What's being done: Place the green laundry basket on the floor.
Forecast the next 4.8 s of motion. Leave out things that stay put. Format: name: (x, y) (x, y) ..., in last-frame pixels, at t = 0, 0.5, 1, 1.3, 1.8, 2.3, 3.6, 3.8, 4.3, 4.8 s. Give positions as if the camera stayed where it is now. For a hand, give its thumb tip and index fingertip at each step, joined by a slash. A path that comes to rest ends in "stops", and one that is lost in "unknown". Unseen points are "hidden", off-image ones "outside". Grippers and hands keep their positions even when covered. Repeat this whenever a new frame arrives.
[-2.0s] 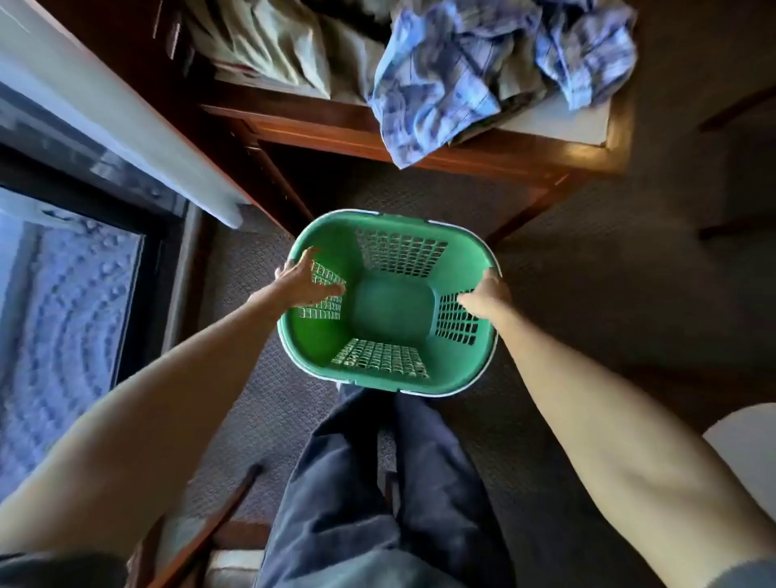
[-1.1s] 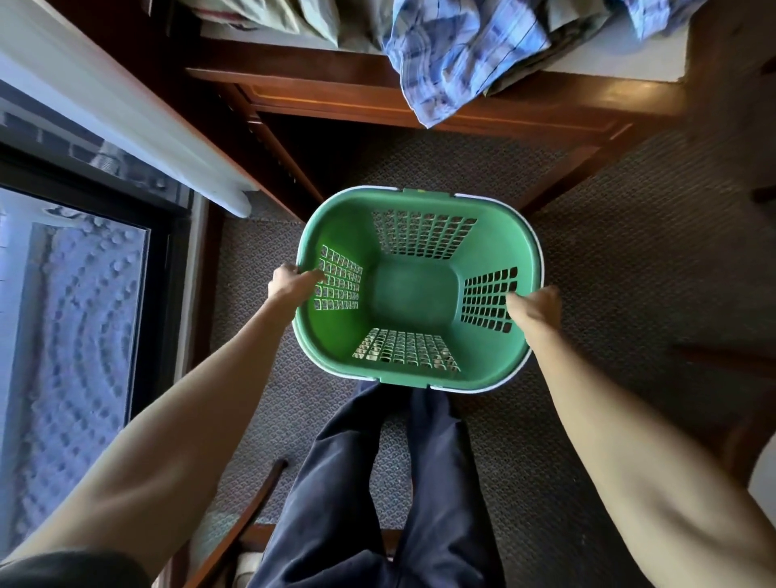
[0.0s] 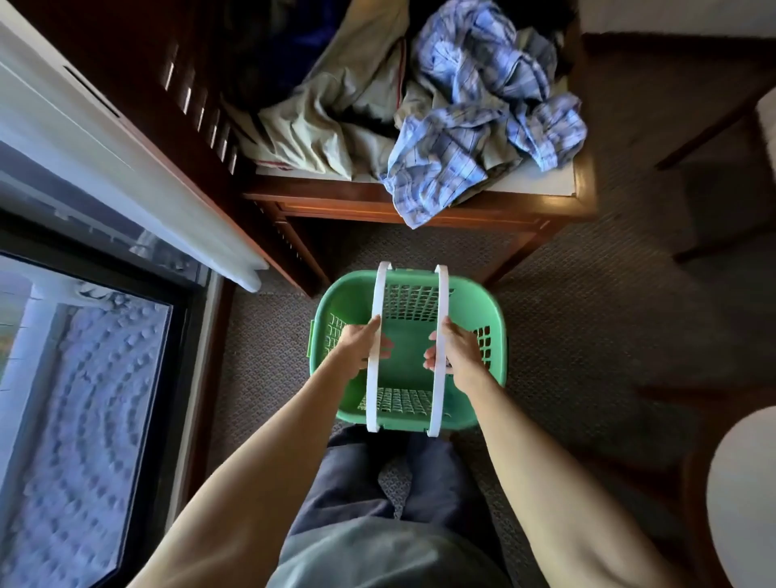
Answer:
green laundry basket: (407, 349) (409, 343) (416, 379) (455, 390) (625, 400) (772, 349) outside outside outside outside
left hand: (382, 317)/(389, 340) (390, 307)/(387, 337) (403, 323)/(393, 356) (442, 326)/(433, 361) (595, 335)/(594, 370) (729, 288)/(736, 320) outside outside outside outside
right hand: (445, 318)/(430, 342) (447, 302)/(436, 339) (474, 333)/(463, 372) (517, 345)/(504, 381) (676, 353)/(668, 387) outside outside outside outside outside

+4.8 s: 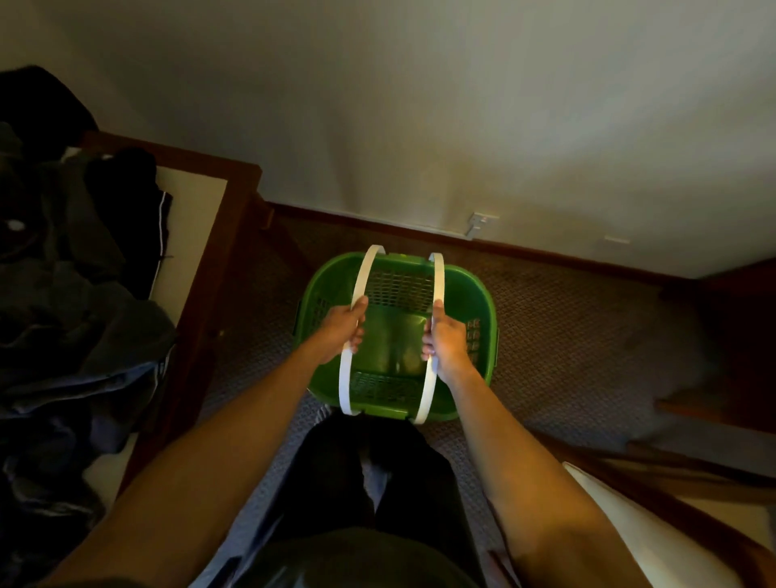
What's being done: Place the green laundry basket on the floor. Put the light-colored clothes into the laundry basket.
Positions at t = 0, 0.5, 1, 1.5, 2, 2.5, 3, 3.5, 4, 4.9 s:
green laundry basket: (398, 337) (398, 314) (398, 328) (398, 333) (401, 338) (401, 338) (401, 338) (401, 338) hidden hidden
left hand: (366, 298)/(363, 322) (342, 273)/(341, 268) (337, 312)/(295, 281) (334, 325)/(296, 293) (347, 316)/(325, 296) (205, 415)/(190, 392) outside outside outside outside
right hand: (437, 303)/(427, 327) (447, 280)/(446, 291) (469, 323)/(510, 315) (475, 359)/(499, 330) (425, 305)/(451, 291) (248, 363)/(270, 317) outside/(15, 451) outside outside outside

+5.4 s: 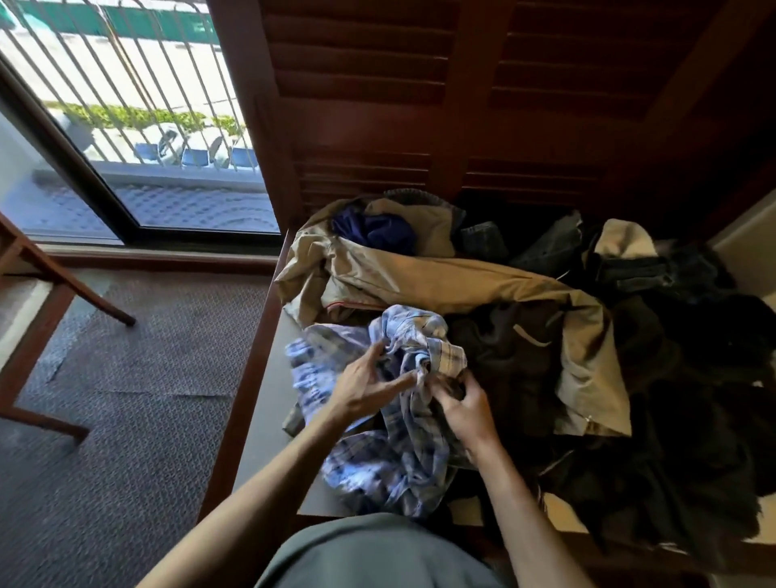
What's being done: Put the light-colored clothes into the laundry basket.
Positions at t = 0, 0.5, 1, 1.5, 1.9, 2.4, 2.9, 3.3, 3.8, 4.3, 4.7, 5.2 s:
light blue plaid garment: (394, 400) (495, 350) (460, 395) (460, 395) (460, 395) (460, 395) (460, 395) (450, 406) (449, 417) (596, 523) outside outside
royal blue garment: (373, 229) (373, 229) (373, 229) (361, 228) (379, 192) (365, 272) (346, 372) (351, 376) (364, 376) (529, 447) outside outside
left hand: (420, 373)/(390, 340) (480, 319)/(482, 315) (394, 274)/(357, 256) (374, 233)/(342, 224) (370, 194)/(356, 176) (361, 216)/(365, 220) (380, 345)/(379, 325) (383, 391)/(372, 364) (397, 353)/(389, 320) (589, 435)/(597, 397) outside outside
right hand: (428, 379)/(436, 367) (488, 310)/(495, 306) (422, 270)/(438, 254) (380, 246)/(380, 239) (395, 153)/(386, 139) (386, 178)/(385, 187) (379, 369)/(383, 364) (428, 406)/(441, 393) (439, 354)/(450, 375) (631, 443)/(628, 456) outside outside

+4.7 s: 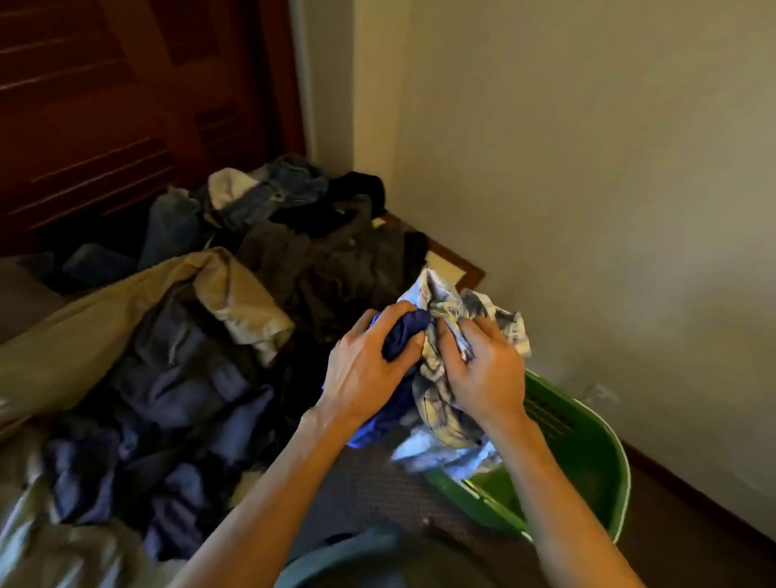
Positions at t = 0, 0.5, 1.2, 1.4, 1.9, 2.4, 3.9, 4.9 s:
light blue plaid garment: (455, 370) (604, 378) (574, 464) (574, 464) hidden hidden hidden hidden
royal blue garment: (386, 373) (522, 367) (563, 395) (562, 422) (525, 460) hidden hidden hidden
khaki garment with orange trim: (97, 327) (97, 327) (97, 327) (97, 327) (97, 327) (97, 327) (60, 469) (104, 370)
left hand: (421, 335)/(411, 303) (550, 331)/(542, 309) (607, 364)/(595, 348) (587, 380)/(575, 365) (465, 365)/(457, 352) (186, 411)/(176, 390) outside outside
right hand: (446, 324)/(452, 340) (577, 361)/(575, 378) (585, 442)/(593, 454) (597, 454)/(601, 461) (504, 365)/(503, 381) (241, 368)/(249, 378) (4, 501)/(17, 461) outside

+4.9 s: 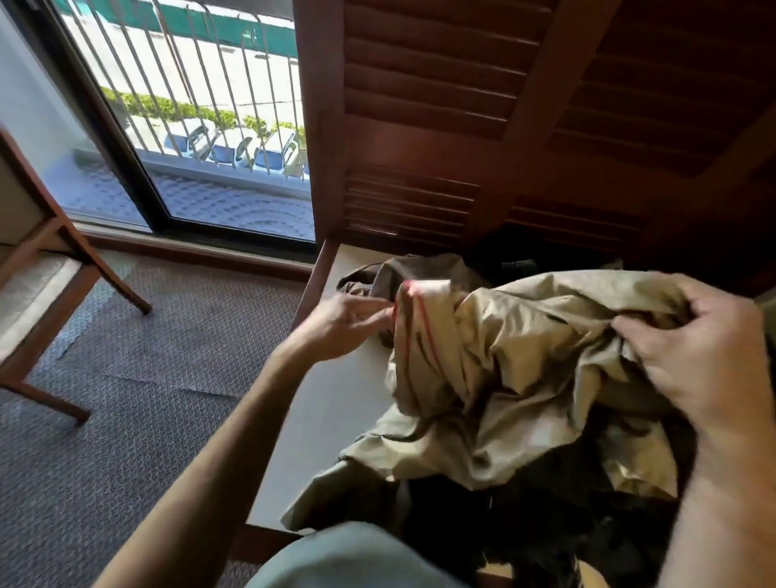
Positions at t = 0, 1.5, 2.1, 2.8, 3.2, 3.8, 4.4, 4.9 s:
khaki garment with orange trim: (497, 370) (546, 391) (524, 400) (529, 415) (496, 394) (482, 388) (500, 397) (495, 395)
grey-brown shorts: (406, 276) (406, 276) (406, 276) (406, 276) (406, 276) (389, 297) (341, 331) (342, 330)
left hand: (394, 312)/(397, 312) (467, 389)/(467, 368) (495, 390)/(488, 346) (472, 387)/(481, 377) (452, 303)/(432, 262) (423, 312)/(406, 288) (376, 334)/(341, 295) (397, 351)/(387, 329)
right hand: (607, 317)/(620, 294) (475, 444)/(498, 411) (642, 396)/(676, 404) (473, 368)/(506, 339) (451, 372)/(480, 335) (487, 361)/(488, 336) (415, 392)/(472, 344) (445, 396)/(445, 361)

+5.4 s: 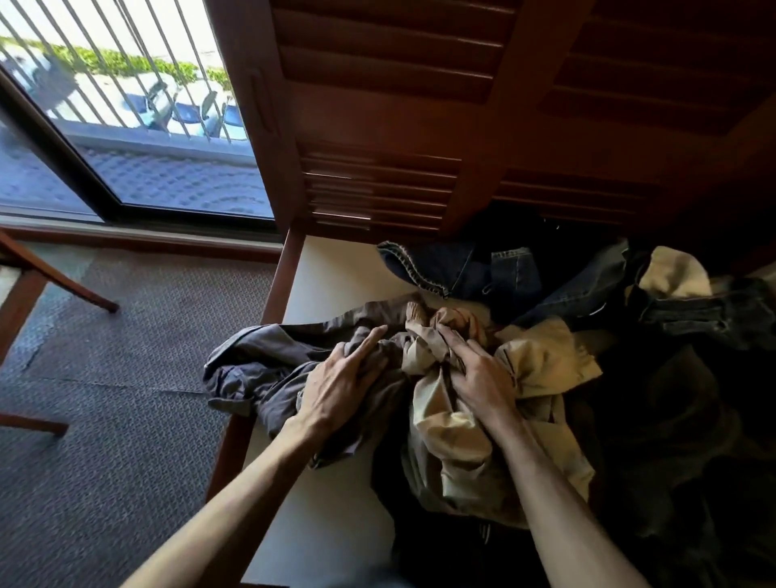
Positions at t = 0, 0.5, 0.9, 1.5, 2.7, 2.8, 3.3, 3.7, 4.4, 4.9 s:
khaki garment with orange trim: (485, 406) (489, 420) (475, 392) (478, 390) (499, 438) (503, 443) outside outside outside outside
grey-brown shorts: (315, 376) (306, 400) (308, 380) (315, 388) (323, 440) (339, 450) outside outside hidden outside
left hand: (385, 363)/(382, 324) (390, 407)/(385, 359) (399, 373)/(383, 329) (391, 365)/(368, 340) (392, 410)/(375, 365) (402, 413)/(388, 365) (670, 551)/(683, 471) outside unknown
right hand: (449, 365)/(440, 325) (419, 526)/(424, 427) (408, 394)/(419, 338) (470, 338)/(466, 332) (452, 438)/(464, 390) (465, 437)/(472, 399) (738, 581)/(698, 542) outside outside outside

